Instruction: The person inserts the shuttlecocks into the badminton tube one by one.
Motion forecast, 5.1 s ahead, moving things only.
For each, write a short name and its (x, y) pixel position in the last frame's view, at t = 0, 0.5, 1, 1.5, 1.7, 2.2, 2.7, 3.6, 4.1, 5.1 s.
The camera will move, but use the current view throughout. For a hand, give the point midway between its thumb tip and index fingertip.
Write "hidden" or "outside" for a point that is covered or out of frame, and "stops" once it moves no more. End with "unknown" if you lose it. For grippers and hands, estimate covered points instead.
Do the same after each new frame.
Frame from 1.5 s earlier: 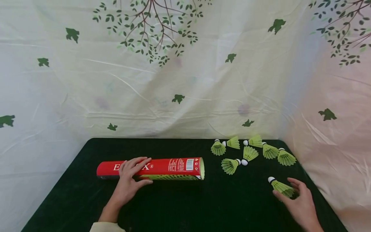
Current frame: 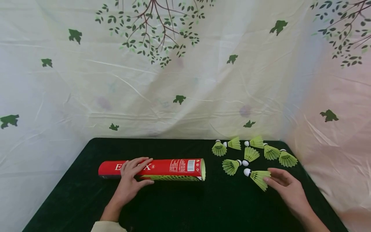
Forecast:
yellow-green shuttlecock: (259, 178) (234, 172) (214, 172) (205, 169) (204, 168) (202, 167) (202, 167) (204, 170) (203, 169) hidden
right hand: (267, 172) (242, 166) (220, 164) (209, 161) (209, 162) (208, 164) (204, 164) (205, 167) stops

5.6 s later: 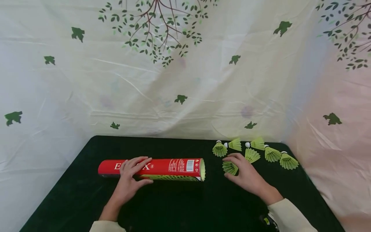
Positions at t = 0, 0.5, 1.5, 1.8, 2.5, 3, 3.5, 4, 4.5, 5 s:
yellow-green shuttlecock: (230, 168) (228, 167) (233, 167) (237, 165) (231, 163) (215, 167) (205, 168) (203, 166) stops
right hand: (224, 167) (226, 168) (234, 167) (238, 166) (238, 162) (224, 166) (211, 166) (210, 165) (206, 165) (207, 166)

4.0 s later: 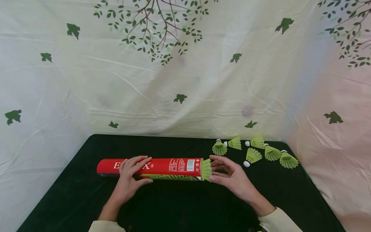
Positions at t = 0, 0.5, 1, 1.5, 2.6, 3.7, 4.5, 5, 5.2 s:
right hand: (211, 166) (207, 166) (208, 166) (206, 168) (204, 166) (279, 159) (299, 161) stops

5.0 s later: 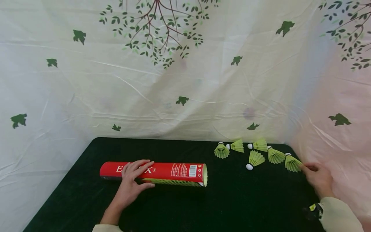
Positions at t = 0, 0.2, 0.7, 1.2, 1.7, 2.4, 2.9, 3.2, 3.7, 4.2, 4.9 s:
yellow-green shuttlecock: (293, 162) (294, 163) (295, 162) (282, 159) (252, 161) (215, 177) (207, 175) (207, 176) stops
right hand: (304, 165) (305, 167) (302, 167) (289, 164) (261, 162) (223, 172) (212, 170) (211, 171) (216, 172) (212, 175) (206, 174)

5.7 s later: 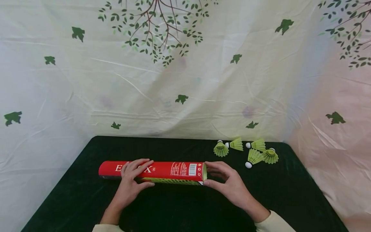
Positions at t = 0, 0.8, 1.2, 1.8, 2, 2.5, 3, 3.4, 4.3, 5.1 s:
yellow-green shuttlecock: (270, 156) (270, 156) (269, 155) (278, 155) (280, 155) (281, 155) stops
right hand: (206, 171) (242, 162) (270, 156) (283, 155) (285, 154) (288, 156) stops

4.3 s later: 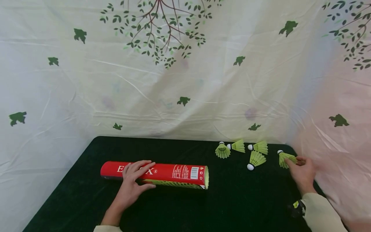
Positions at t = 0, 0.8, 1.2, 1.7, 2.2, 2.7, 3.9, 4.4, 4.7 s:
yellow-green shuttlecock: (286, 159) (286, 157) (285, 158) (273, 161) (246, 169) (218, 181) (208, 178) stops
right hand: (293, 158) (293, 157) (290, 159) (279, 162) (254, 167) (225, 176) (210, 172) stops

